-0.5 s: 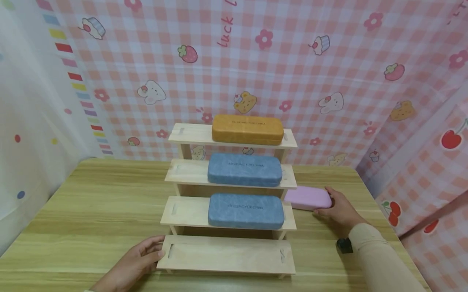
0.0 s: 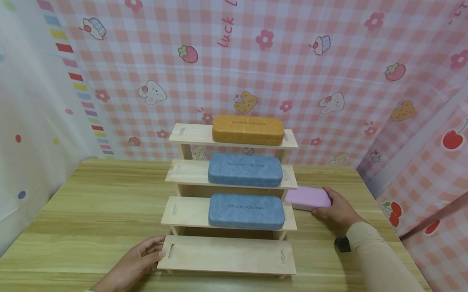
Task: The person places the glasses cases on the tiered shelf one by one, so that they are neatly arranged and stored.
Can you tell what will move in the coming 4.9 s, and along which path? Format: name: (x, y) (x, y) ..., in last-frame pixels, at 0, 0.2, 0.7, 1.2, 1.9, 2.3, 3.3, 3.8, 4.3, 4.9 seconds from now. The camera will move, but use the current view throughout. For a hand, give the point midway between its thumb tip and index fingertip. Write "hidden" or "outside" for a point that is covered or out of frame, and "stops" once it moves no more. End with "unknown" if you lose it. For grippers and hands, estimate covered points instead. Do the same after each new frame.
pink glasses case: (308, 198) (308, 198) (310, 198) (315, 202) (328, 210) (334, 215) (328, 241) (309, 253) (283, 257) (257, 258)
right hand: (313, 197) (312, 197) (314, 197) (321, 201) (336, 212) (343, 218) (342, 241) (322, 251) (297, 252) (271, 253)

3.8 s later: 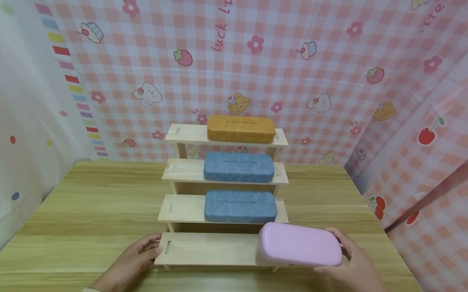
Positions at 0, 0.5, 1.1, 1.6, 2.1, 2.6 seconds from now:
pink glasses case: (301, 245) (276, 249) (251, 251) (240, 249) (237, 250) (236, 249)
right hand: (313, 242) (289, 245) (265, 246) (255, 245) stops

